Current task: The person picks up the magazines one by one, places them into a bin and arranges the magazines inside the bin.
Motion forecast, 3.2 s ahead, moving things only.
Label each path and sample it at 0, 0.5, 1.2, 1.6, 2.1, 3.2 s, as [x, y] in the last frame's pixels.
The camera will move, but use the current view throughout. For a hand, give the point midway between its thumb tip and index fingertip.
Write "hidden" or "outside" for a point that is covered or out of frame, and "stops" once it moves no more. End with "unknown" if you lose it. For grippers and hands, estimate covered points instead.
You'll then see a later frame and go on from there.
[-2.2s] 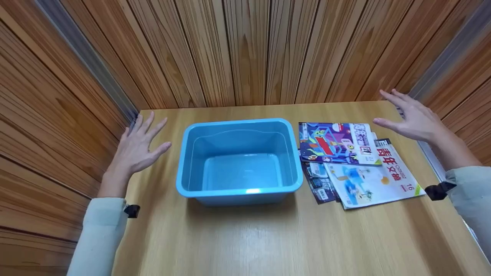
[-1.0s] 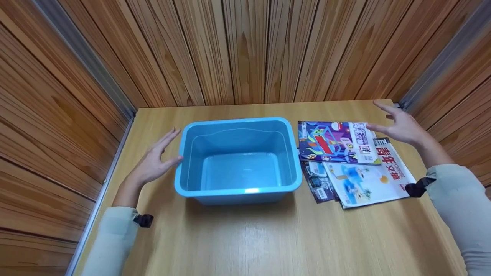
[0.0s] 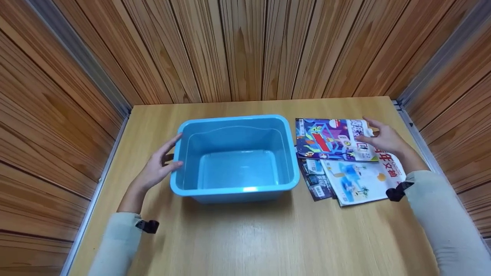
right hand: [364, 127] [363, 133] [358, 141] [359, 140] [361, 136] [367, 128]

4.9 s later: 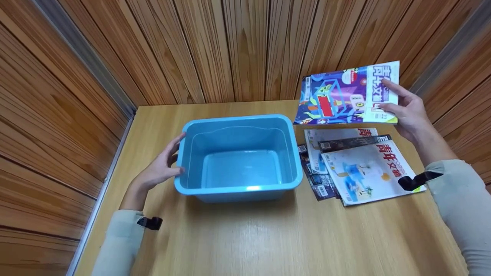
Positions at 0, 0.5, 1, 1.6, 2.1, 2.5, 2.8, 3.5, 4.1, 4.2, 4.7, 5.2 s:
purple illustrated magazine: [348, 96] [348, 96] [347, 96] [347, 95] [348, 95] [349, 95] [349, 96] [351, 97] [342, 104] [340, 105] [330, 107] [332, 111]
left hand: [189, 150] [200, 162] [217, 158] [238, 143] [253, 125] [267, 118] [277, 115] [288, 95] stops
right hand: [385, 91] [386, 92] [385, 91] [384, 92] [384, 91] [384, 92] [384, 93] [382, 94] [364, 98] [361, 100] [346, 102] [345, 103]

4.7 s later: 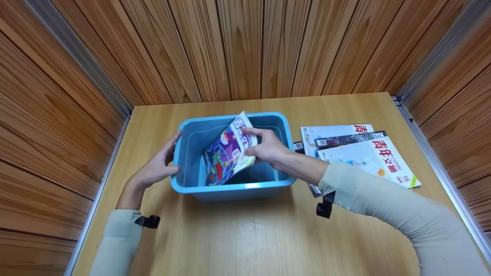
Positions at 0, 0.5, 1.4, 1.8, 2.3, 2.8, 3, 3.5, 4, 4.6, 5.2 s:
purple illustrated magazine: [229, 152] [232, 156] [237, 163] [238, 164] stops
right hand: [245, 139] [244, 141] [256, 158] [259, 153] [260, 147] [258, 143] [259, 140] [270, 134] [290, 127] [323, 131] [349, 139]

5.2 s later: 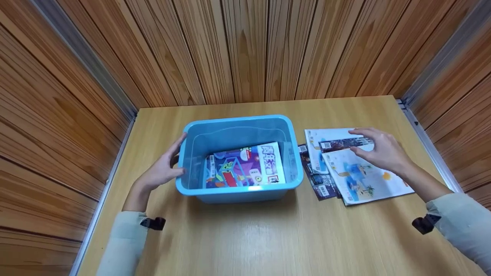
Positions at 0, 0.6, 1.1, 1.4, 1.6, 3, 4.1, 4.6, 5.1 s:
right hand: [354, 142] [374, 143] [381, 138] [388, 139] [392, 140] [389, 154] unknown

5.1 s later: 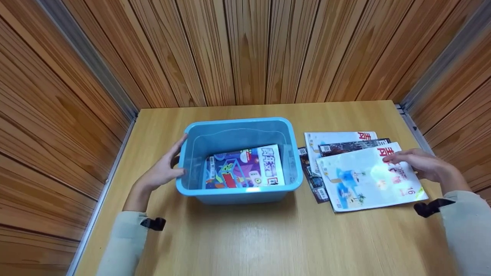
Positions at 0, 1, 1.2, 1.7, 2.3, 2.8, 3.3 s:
white magazine with red title and blue illustration: [368, 177] [360, 184] [358, 180] [358, 167] [363, 155] [365, 139] hidden
right hand: [390, 160] [383, 167] [380, 162] [382, 152] [392, 142] [400, 126] unknown

